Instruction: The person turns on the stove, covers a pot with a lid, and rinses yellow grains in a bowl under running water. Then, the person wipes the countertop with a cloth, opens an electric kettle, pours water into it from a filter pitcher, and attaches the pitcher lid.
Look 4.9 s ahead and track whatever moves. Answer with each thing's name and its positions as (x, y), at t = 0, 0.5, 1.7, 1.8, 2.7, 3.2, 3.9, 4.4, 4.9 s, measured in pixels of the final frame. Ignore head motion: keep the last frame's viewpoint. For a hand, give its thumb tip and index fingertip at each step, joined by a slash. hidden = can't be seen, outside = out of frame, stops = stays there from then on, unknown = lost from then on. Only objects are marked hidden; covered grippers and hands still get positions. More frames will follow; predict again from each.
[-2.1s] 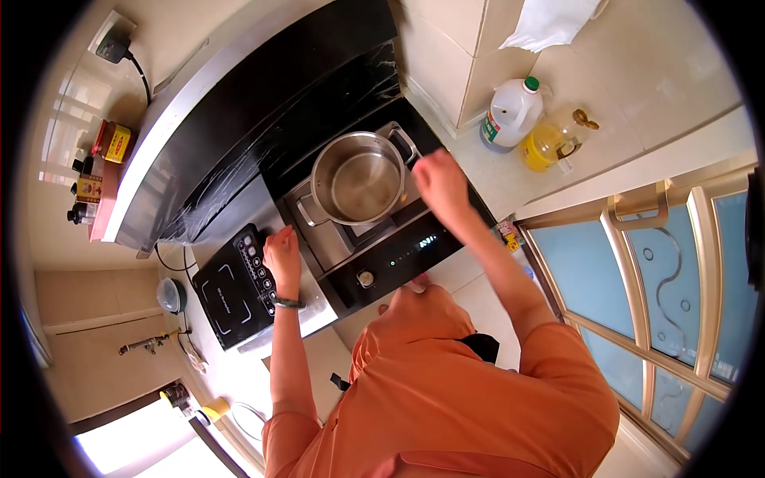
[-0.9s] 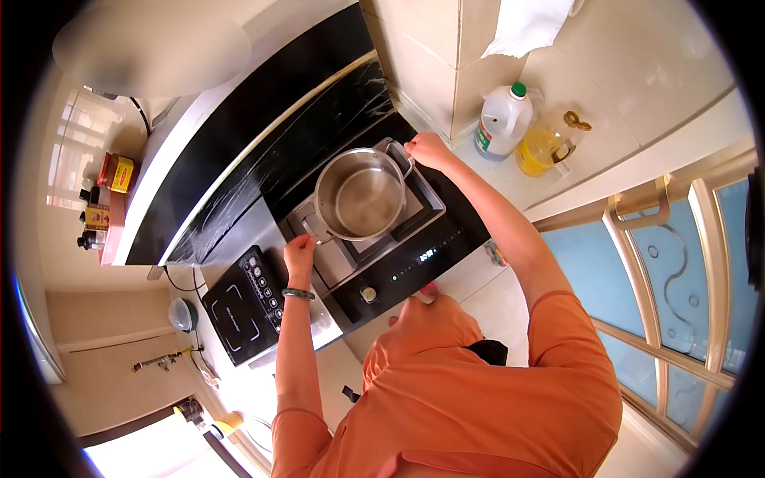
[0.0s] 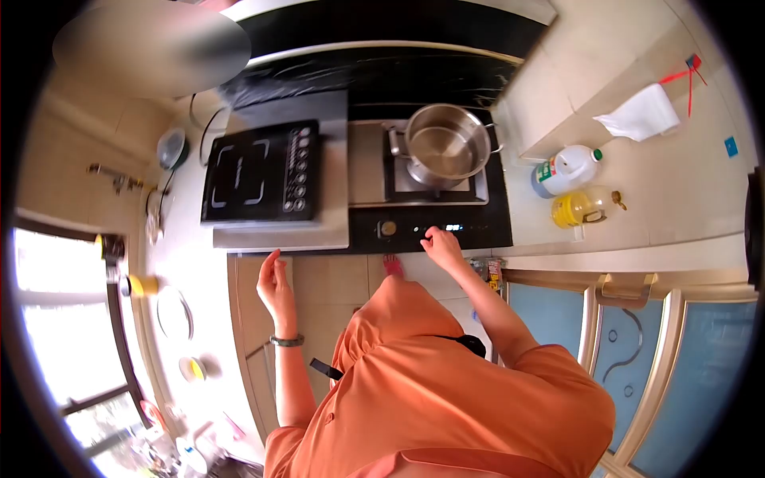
glass pot lid: (174, 314) (174, 314) (215, 294) (297, 280) (457, 145) (447, 137) (446, 139) stops
left hand: (277, 262)/(279, 252) (257, 391)/(255, 383) (224, 335)/(224, 322) (277, 328)/(282, 313) (419, 246)/(425, 238) (380, 251)/(386, 241) (379, 171)/(380, 168) (391, 147)/(387, 148) (386, 137)/(382, 140)
right hand: (423, 241)/(430, 237) (360, 261)/(371, 255) (333, 307)/(333, 304) (338, 283)/(327, 286) (461, 132)/(474, 126) (442, 127)/(453, 119) (466, 121)/(477, 114) (499, 138)/(509, 145) (496, 141)/(508, 151)

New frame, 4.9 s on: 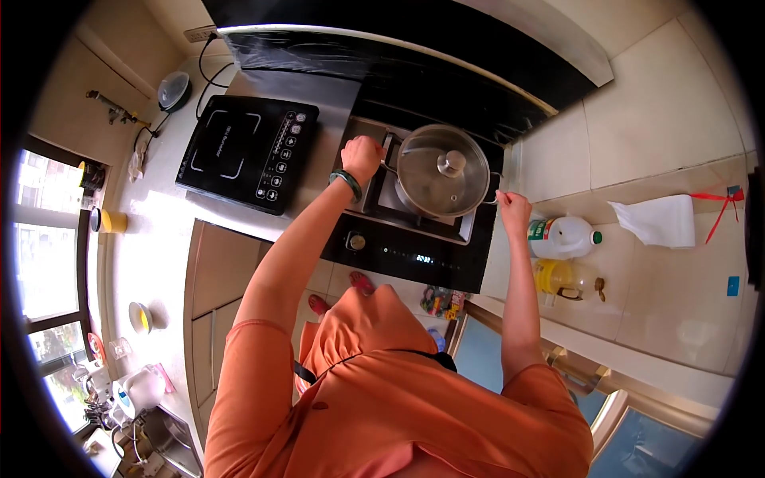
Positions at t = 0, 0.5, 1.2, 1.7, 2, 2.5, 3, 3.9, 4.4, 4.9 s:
white bowl of yellow grains: (140, 317) (140, 317) (140, 317) (142, 316) (152, 335) (191, 467) outside (154, 455) stops
thin metal faucet lever: hidden hidden hidden hidden hidden (142, 461) (143, 451) (142, 439) stops
left hand: (382, 151)/(377, 152) (291, 282)/(286, 286) (236, 450)/(234, 445) (208, 453)/(207, 448) (194, 446)/(192, 441) (191, 476)/(188, 466) outside (159, 467)/(158, 458) stops
right hand: (498, 190)/(506, 203) (402, 265)/(407, 268) (177, 347)/(182, 345) (146, 315)/(149, 313) (155, 330)/(155, 327) (183, 456)/(184, 453) (153, 443)/(146, 438) (147, 431)/(146, 430) stops

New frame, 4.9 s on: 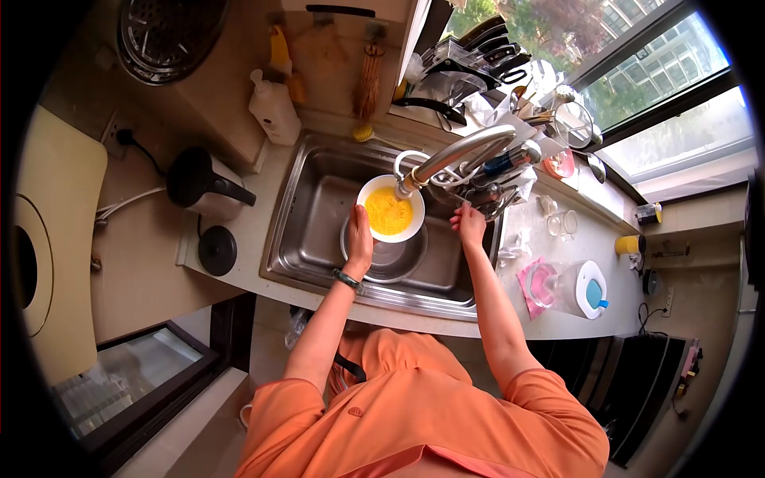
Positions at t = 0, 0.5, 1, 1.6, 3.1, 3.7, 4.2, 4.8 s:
left hand: (356, 206)/(366, 201) (368, 206)/(372, 198) (373, 208)/(378, 199) (375, 208)/(381, 201) (363, 200)/(370, 194) stops
right hand: (461, 203)/(456, 211) (402, 221)/(391, 211) (401, 221)/(396, 212) (434, 194)/(434, 213) (398, 187)/(395, 196) (383, 196)/(386, 201) (378, 194)/(381, 194) (388, 217)/(385, 205)

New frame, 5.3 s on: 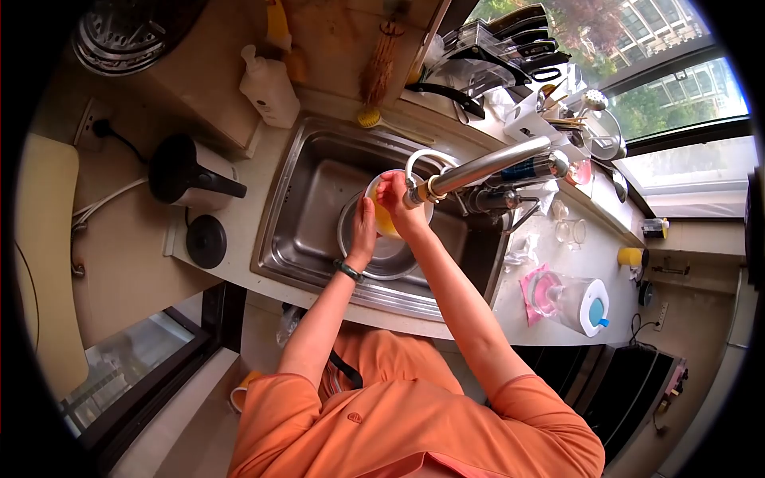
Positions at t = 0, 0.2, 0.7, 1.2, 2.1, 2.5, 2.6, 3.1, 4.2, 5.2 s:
right hand: (395, 177)/(384, 178) (395, 191)/(389, 186) (455, 217)/(448, 218) (457, 214)/(458, 204) (395, 221)/(393, 214) (399, 207)/(394, 196) (396, 214)/(389, 204) (393, 220)/(389, 215) (402, 222)/(398, 214) (383, 227)/(382, 221)

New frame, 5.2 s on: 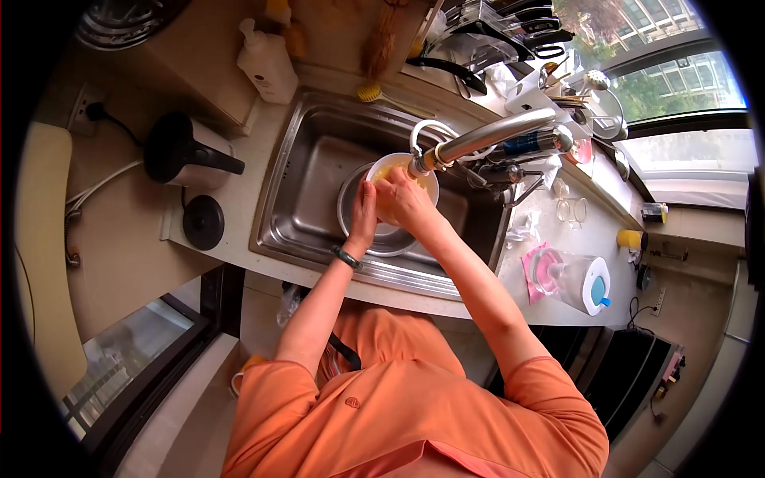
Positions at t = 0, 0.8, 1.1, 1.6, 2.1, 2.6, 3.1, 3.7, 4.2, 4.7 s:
white bowl of yellow grains: (402, 189) (380, 190) (351, 191) (304, 204) (279, 211) (277, 210) (274, 210) (272, 209) (311, 197) (386, 180)
left hand: (365, 183)/(376, 176) (342, 188)/(352, 180) (312, 194)/(330, 186) (267, 219)/(277, 205) (247, 228)/(245, 211) (246, 226)/(241, 209) (246, 224)/(238, 209) (247, 225)/(234, 209) (274, 210)/(283, 198) (348, 180)/(357, 171)
right hand: (386, 200)/(384, 193) (376, 200)/(369, 194) (367, 180)/(364, 175) (349, 169)/(341, 187) (313, 180)/(300, 193) (305, 179)/(289, 190) (302, 184)/(288, 192) (296, 193)/(287, 191) (375, 198)/(378, 198) (463, 183)/(468, 186)

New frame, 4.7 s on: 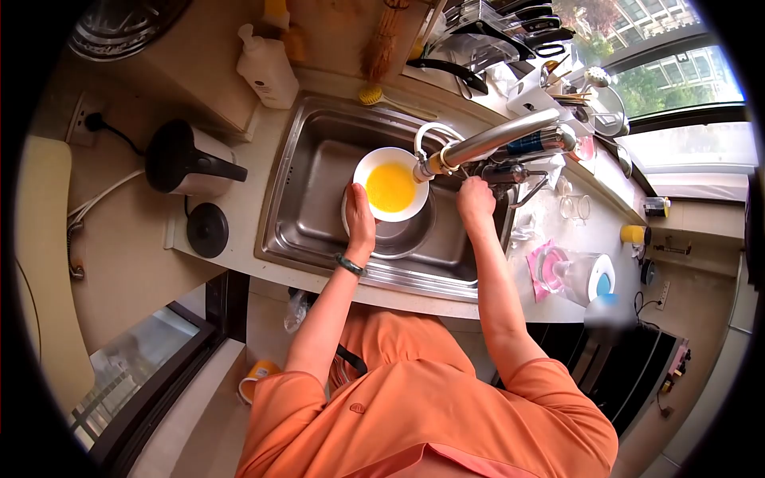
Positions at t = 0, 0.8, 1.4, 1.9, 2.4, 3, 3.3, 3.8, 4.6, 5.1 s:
white bowl of yellow grains: (391, 184) (400, 166) (399, 194) (407, 168) (403, 202) (408, 179) (409, 187) (404, 198) (330, 211) (277, 223)
left hand: (353, 185)/(361, 176) (362, 168)/(373, 160) (365, 190)/(371, 179) (370, 166)/(381, 160) (367, 197)/(374, 191) (369, 177)/(382, 175) (373, 182)/(384, 178) (367, 194)/(376, 186) (293, 223)/(306, 207) (243, 246)/(245, 226)
right hand: (467, 184)/(473, 188) (471, 188)/(470, 191) (466, 184)/(472, 192) (467, 183)/(467, 199) (473, 183)/(466, 189) (476, 190)/(468, 191) (463, 201)/(461, 196) (423, 219)/(422, 219) (367, 192)/(365, 194) (312, 192)/(294, 205)

